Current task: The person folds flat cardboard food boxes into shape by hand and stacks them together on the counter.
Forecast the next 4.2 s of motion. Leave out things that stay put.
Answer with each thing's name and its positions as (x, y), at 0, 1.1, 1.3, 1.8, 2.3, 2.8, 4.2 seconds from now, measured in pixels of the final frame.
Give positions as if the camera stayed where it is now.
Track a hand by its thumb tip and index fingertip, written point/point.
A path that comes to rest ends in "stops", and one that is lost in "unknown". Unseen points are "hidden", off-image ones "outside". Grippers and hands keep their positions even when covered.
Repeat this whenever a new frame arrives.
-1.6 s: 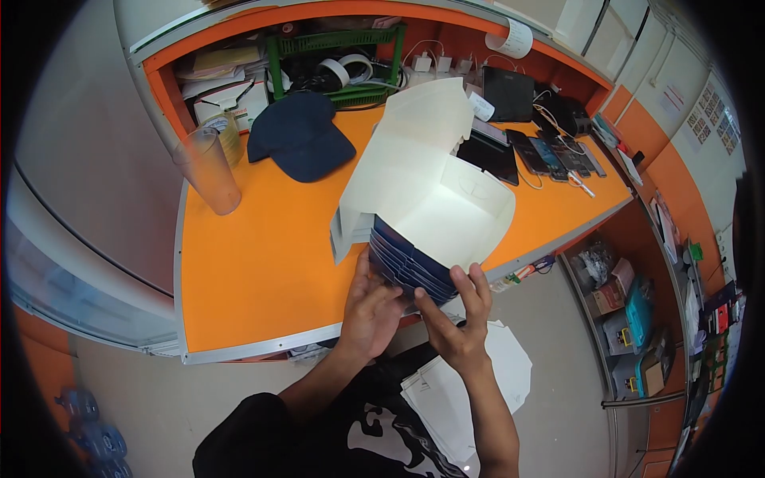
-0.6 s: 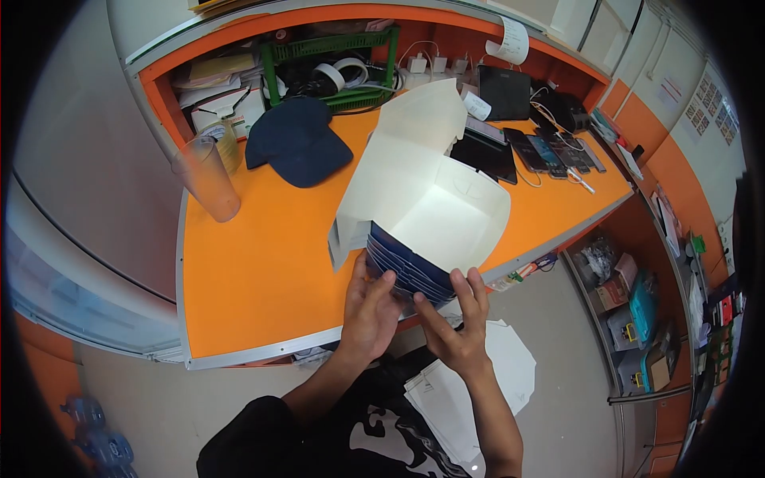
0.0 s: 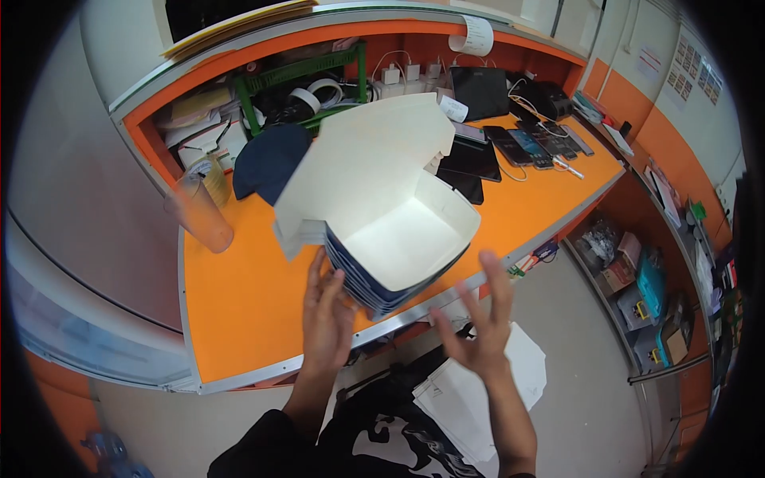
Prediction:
stack of folded cardboard food boxes: (380, 221) (357, 215) (357, 214) (357, 216) (358, 220) (425, 267) (418, 228)
left hand: (338, 273)/(330, 247) (372, 292)/(305, 242) (379, 298)/(310, 238) (378, 297)/(308, 234) (368, 330)/(298, 256) (444, 331)/(377, 248) (440, 319)/(366, 236)
right hand: (431, 311)/(445, 282) (408, 280)/(441, 216) (409, 287)/(444, 216) (420, 289)/(440, 238) (429, 311)/(456, 241) (433, 322)/(428, 269) (419, 254)/(432, 271)

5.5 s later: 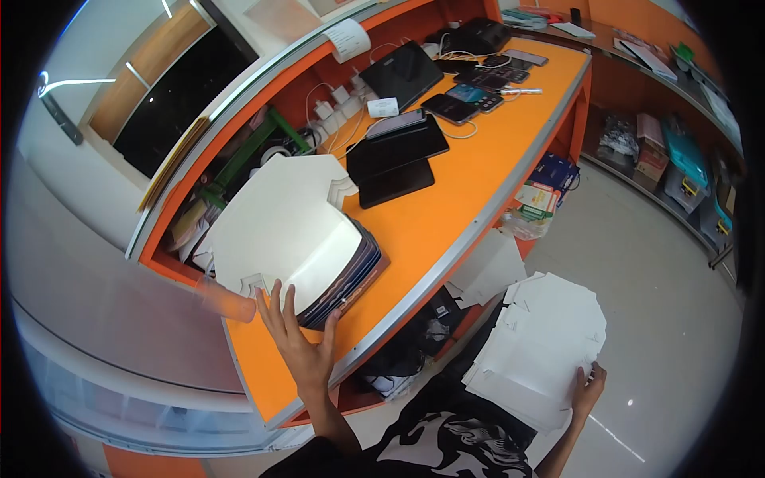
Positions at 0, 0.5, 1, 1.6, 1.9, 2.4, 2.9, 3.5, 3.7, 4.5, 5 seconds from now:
blue and white cardboard food box: (540, 347) (542, 348) (543, 339) (551, 320) (540, 311) (552, 326) (540, 321) (535, 307) (530, 307) (565, 316) (553, 292)
left hand: (331, 310)/(297, 290) (503, 337)/(488, 309) (496, 346)/(492, 330) (512, 354)/(522, 341) (522, 319)/(524, 321) (515, 327)/(510, 318) (551, 331)/(555, 330) (552, 351)/(556, 355) (554, 351)/(559, 354) (492, 328)/(517, 335) (548, 348)/(553, 333)
right hand: (582, 372)/(595, 361) (585, 377)/(597, 368) (569, 379)/(581, 367) (577, 364)/(589, 357) (584, 384)/(604, 367) (573, 384)/(590, 366) (549, 397)/(570, 374) (541, 387)/(558, 375) (546, 382)/(563, 372) (614, 378)/(605, 360) (545, 379)/(582, 357)

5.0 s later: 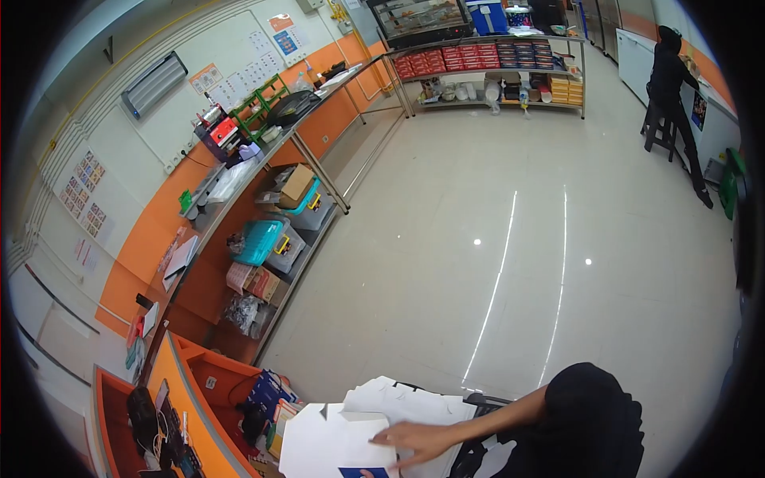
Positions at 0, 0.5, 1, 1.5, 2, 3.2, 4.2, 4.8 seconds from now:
blue and white cardboard food box: (337, 445) (341, 449) (345, 452) (347, 455) (342, 459) (326, 437) (365, 443) (373, 459)
left hand: (369, 461)/(363, 451) (373, 460)/(364, 451) (384, 472)/(375, 465) (383, 457)/(365, 454) (384, 458)/(363, 457) (386, 462)/(360, 464) (392, 468)/(362, 476) outside
right hand: (394, 461)/(370, 435) outside/(388, 476) outside (403, 476)/(396, 473) (400, 472)/(400, 468) outside/(335, 466) (373, 474)/(369, 463) (377, 439)/(380, 433)

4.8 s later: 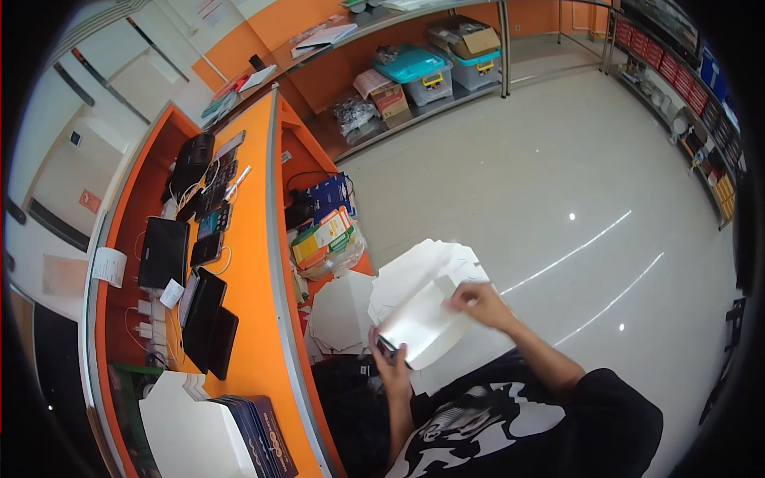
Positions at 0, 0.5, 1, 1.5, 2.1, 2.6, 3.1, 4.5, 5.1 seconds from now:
stack of folded cardboard food boxes: (215, 436) (215, 436) (215, 436) (215, 436) (215, 436) (215, 436) (215, 436) (215, 436) (271, 450)
blue and white cardboard food box: (421, 320) (427, 318) (416, 315) (413, 314) (409, 326) (413, 325) (406, 339) (333, 292) (195, 433)
left hand: (405, 349)/(377, 333) (394, 350)/(374, 343) (460, 336)/(455, 329) (455, 327)/(456, 328) (451, 324)/(455, 321) (448, 313)/(453, 309) (437, 312)/(443, 302) outside (275, 471)/outside
right hand: (448, 304)/(452, 300) (467, 291)/(471, 282) (464, 310)/(472, 296) (453, 304)/(463, 277) (447, 328)/(464, 294) (452, 326)/(450, 324) (439, 329)/(441, 316) (334, 262)/(323, 245) (192, 400)/(190, 395)

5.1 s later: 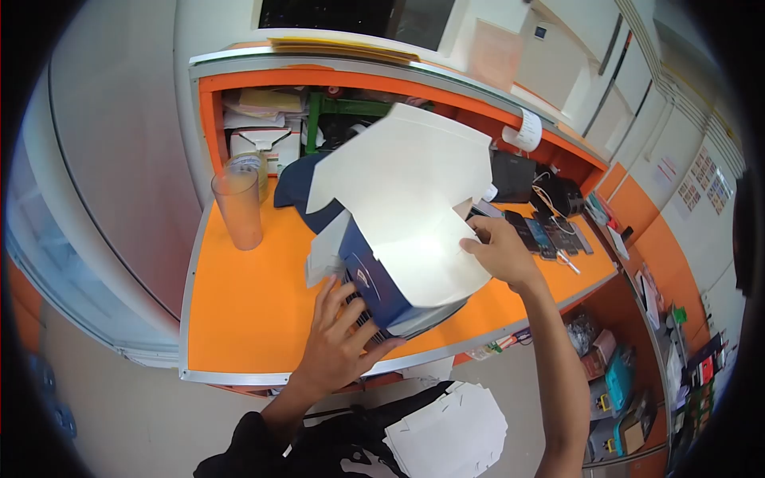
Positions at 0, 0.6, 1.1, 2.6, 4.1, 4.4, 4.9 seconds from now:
stack of folded cardboard food boxes: (382, 313) (367, 312) (363, 301) (376, 303) (375, 322) (399, 322) (410, 314)
blue and white cardboard food box: (406, 221) (412, 240) (405, 228) (414, 242) (409, 234) (412, 237) (422, 244)
left hand: (400, 342)/(380, 319) (400, 346)/(377, 313) (402, 345)/(382, 311) (412, 346)/(399, 327) (409, 350)/(394, 331) (405, 337)/(391, 301) (416, 335)/(394, 329)
right hand: (466, 244)/(463, 238) (466, 243)/(471, 236) (363, 250)/(394, 257) (413, 314)/(430, 315) (392, 284)/(385, 274) (464, 236)/(464, 227) (464, 239)/(463, 235)

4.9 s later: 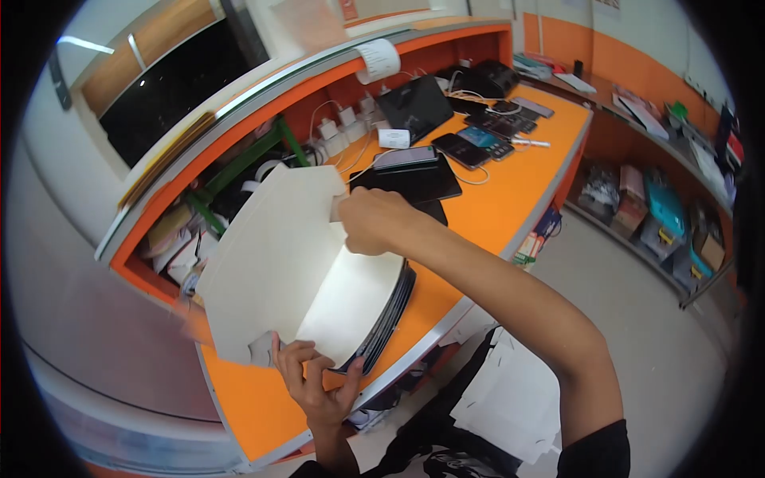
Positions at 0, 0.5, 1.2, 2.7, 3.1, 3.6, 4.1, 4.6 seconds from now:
stack of folded cardboard food boxes: (365, 329) (365, 304) (356, 300) (330, 302) (311, 295) (303, 285) (303, 289) (303, 292)
blue and white cardboard food box: (311, 275) (309, 275) (304, 275) (302, 270) (299, 281) (295, 273) (295, 277) (295, 280)
left hand: (361, 357)/(332, 366) (351, 356)/(337, 363) (351, 351)/(332, 364) (278, 360)/(278, 333) (247, 326)/(265, 320) (243, 296)/(273, 290) (244, 300)/(272, 291) (242, 306)/(272, 297)
right hand: (355, 234)/(357, 227) (354, 232)/(345, 227) (328, 227)/(347, 234) (338, 239)/(357, 245) (334, 239)/(357, 242) (329, 229)/(334, 238) (329, 235)/(332, 244) (342, 236)/(346, 244)

